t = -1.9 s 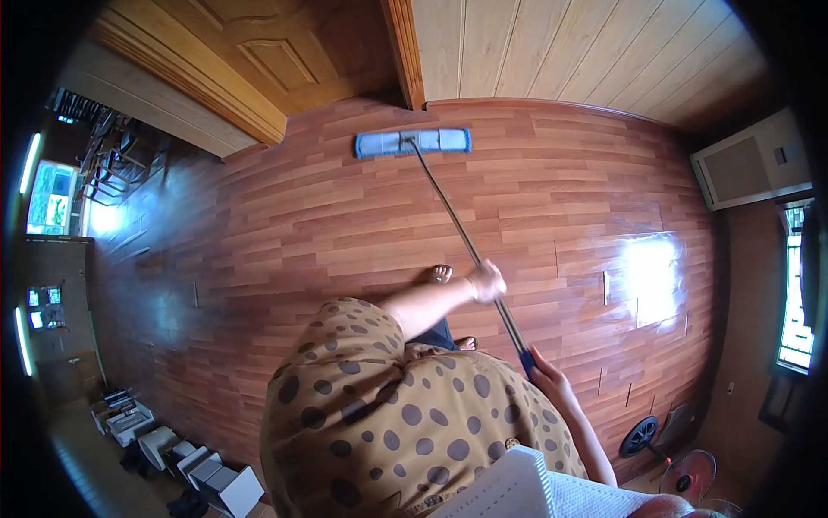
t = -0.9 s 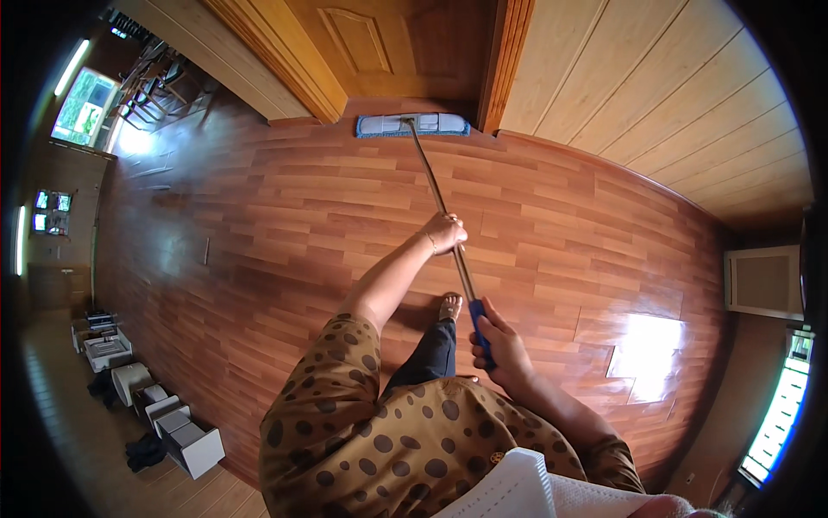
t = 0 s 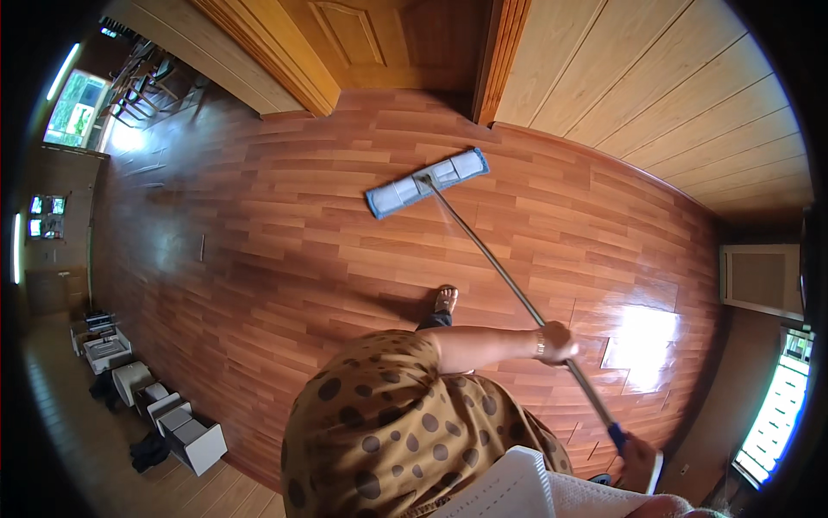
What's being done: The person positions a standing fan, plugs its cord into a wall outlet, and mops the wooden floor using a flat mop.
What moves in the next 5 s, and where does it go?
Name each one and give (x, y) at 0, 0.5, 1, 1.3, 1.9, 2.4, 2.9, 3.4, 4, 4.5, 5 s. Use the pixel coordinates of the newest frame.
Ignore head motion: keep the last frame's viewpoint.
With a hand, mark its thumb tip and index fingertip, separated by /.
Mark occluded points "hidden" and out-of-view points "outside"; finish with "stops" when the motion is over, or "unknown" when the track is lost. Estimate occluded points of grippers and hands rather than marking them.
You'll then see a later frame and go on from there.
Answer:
blue flat mop with metal handle: (426, 181) (336, 164) (324, 175) (432, 225) (487, 282) (328, 204) (283, 174) (218, 150) (197, 140) (310, 183) (549, 289)
left hand: (562, 356)/(558, 352) (462, 246)/(457, 243) (437, 276)/(434, 270) (557, 389)/(551, 386) (592, 441)/(590, 436) (490, 316)/(491, 315) (450, 224)/(447, 225) (331, 169)/(331, 168) (274, 183)/(273, 182) (412, 318)/(402, 311) (441, 374)/(443, 372)
right hand: (624, 442)/(625, 432) (536, 296)/(542, 289) (507, 344)/(508, 320) (600, 472)/(607, 456) (621, 495)/(632, 482) (600, 427)/(611, 409) (556, 269)/(564, 248) (349, 171)/(358, 154) (270, 192)/(277, 177) (426, 427)/(440, 406) (348, 453)/(373, 444)

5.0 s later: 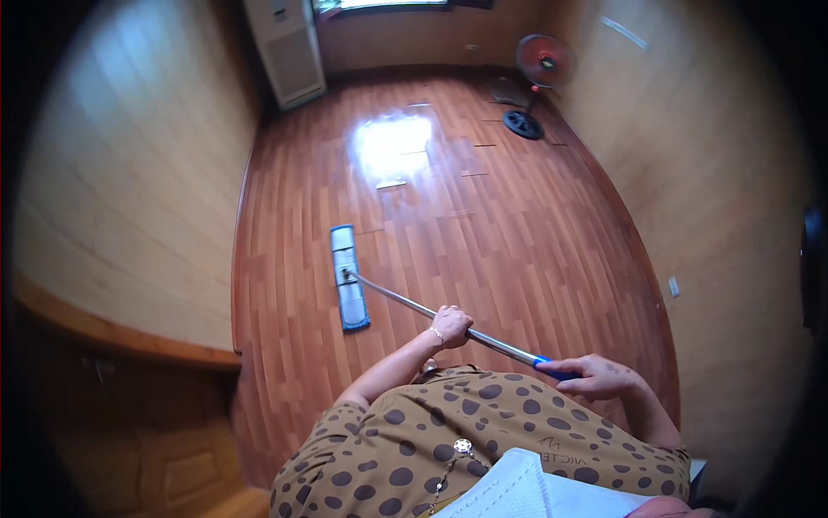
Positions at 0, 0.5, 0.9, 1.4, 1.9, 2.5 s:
blue flat mop with metal handle: (348, 276) (349, 234) (360, 249) (412, 269) (432, 263) (436, 264)
left hand: (465, 333)/(463, 331) (390, 341)/(382, 311) (383, 367)/(376, 348) (448, 359)/(436, 342) (464, 355)/(454, 341) (464, 358)/(454, 344)
right hand: (559, 385)/(544, 367) (386, 375)/(385, 373) (463, 455)/(429, 433) (706, 487)/(720, 490) (724, 457)/(739, 447) (733, 471)/(747, 454)

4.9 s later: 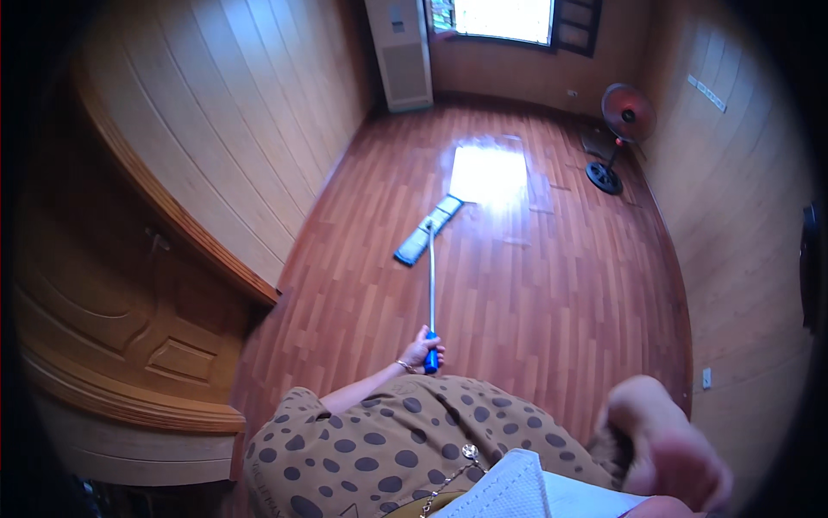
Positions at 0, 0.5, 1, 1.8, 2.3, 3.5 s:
blue flat mop with metal handle: (430, 228) (434, 244) (413, 360) (460, 231) (469, 173) (517, 270)
left hand: (439, 339)/(425, 327) (408, 391)/(402, 377) outside (388, 413)/(379, 390) (456, 289)/(448, 278) (448, 497)/(439, 476)

